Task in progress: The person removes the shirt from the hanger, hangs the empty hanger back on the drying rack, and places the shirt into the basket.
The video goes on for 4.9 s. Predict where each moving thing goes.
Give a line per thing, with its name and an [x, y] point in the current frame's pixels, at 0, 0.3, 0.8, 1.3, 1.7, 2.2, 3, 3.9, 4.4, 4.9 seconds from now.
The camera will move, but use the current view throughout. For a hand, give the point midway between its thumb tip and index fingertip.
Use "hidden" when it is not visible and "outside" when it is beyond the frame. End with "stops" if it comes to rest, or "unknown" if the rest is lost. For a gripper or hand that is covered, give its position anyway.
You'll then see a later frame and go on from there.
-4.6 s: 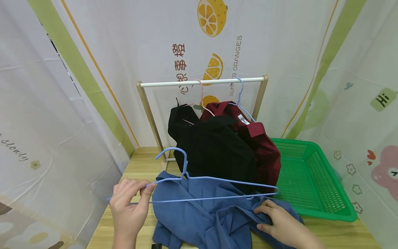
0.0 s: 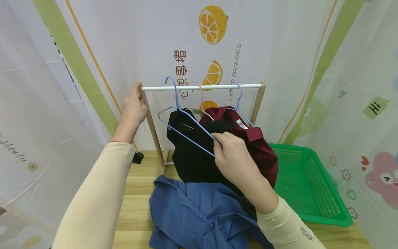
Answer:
empty blue hanger: [183, 124] [178, 120] [171, 121] [167, 125] [165, 127] [166, 126] [169, 124] [169, 124] [173, 128] [173, 128]
left hand: [138, 91] [137, 90] [137, 90] [137, 90] [137, 90] [137, 90] [138, 90] [138, 93] [148, 136] [175, 183]
right hand: [209, 140] [198, 133] [189, 134] [182, 138] [179, 143] [181, 143] [184, 142] [190, 143] [208, 173] [224, 198]

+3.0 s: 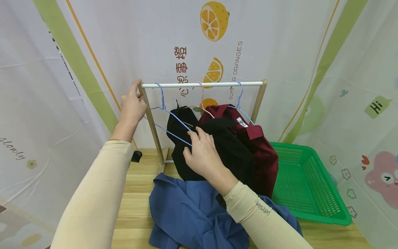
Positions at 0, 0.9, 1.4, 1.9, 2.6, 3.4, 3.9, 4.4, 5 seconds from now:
left hand: [137, 87] [138, 90] [148, 134] [175, 182] [181, 205] [195, 215] [204, 219] [203, 219] [199, 217]
right hand: [184, 140] [190, 142] [208, 171] [224, 196] [241, 216] [227, 219] [218, 218] [218, 225] [229, 222]

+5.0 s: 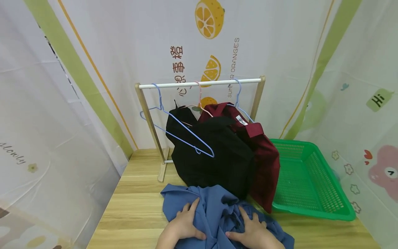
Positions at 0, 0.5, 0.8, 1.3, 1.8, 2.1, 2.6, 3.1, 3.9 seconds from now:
blue shirt: [218, 217] [216, 218] [216, 219] [215, 221] [218, 216] [231, 208] [272, 180] [319, 140] [366, 114]
left hand: [201, 216] [204, 222] [202, 224] [204, 225] [205, 218] [214, 201] [250, 162] [292, 116] [342, 93]
right hand: [230, 221] [223, 224] [227, 226] [224, 225] [227, 217] [239, 205] [277, 169] [326, 125] [382, 100]

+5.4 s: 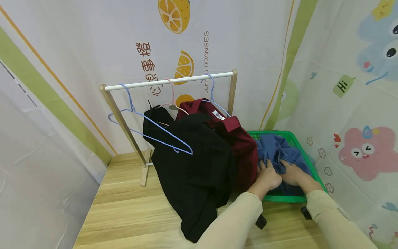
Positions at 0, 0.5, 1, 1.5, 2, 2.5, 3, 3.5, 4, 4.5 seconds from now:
blue shirt: [281, 162] [282, 164] [277, 174] stops
black shirt on pink hanger: [192, 166] [192, 166] [192, 166] [192, 166] [192, 166] [192, 166] [192, 166] [192, 166] [180, 174] [175, 173]
left hand: [271, 166] [285, 155] [287, 136] [214, 154] [181, 176] [175, 181] [161, 179] [152, 173] [156, 166] [156, 159]

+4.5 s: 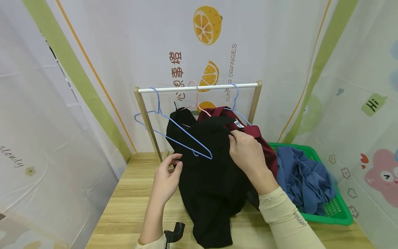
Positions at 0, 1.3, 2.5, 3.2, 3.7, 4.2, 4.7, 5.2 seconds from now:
black shirt on pink hanger: [210, 169] [229, 166] [266, 175] [272, 185] [258, 197] [230, 206] [195, 206] [203, 205]
left hand: [178, 160] [184, 134] [202, 119] [202, 136] [183, 155] [150, 163] [113, 166] [137, 171]
right hand: [227, 136] [265, 137] [338, 137] [354, 139] [335, 148] [297, 159] [268, 154] [261, 157]

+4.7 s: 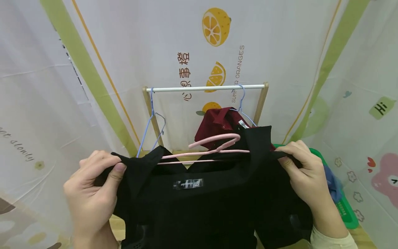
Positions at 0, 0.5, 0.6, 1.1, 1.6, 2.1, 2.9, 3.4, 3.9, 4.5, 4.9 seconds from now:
black shirt on pink hanger: [202, 203] [209, 203] [210, 204] [215, 208] [225, 215] [221, 217] stops
left hand: [124, 162] [145, 168] [148, 170] [159, 173] [173, 186] [172, 183] [178, 181] stops
right hand: [274, 156] [267, 158] [268, 161] [267, 171] [269, 178] [265, 181] [254, 176] [263, 177] [258, 182] [253, 181] [253, 179]

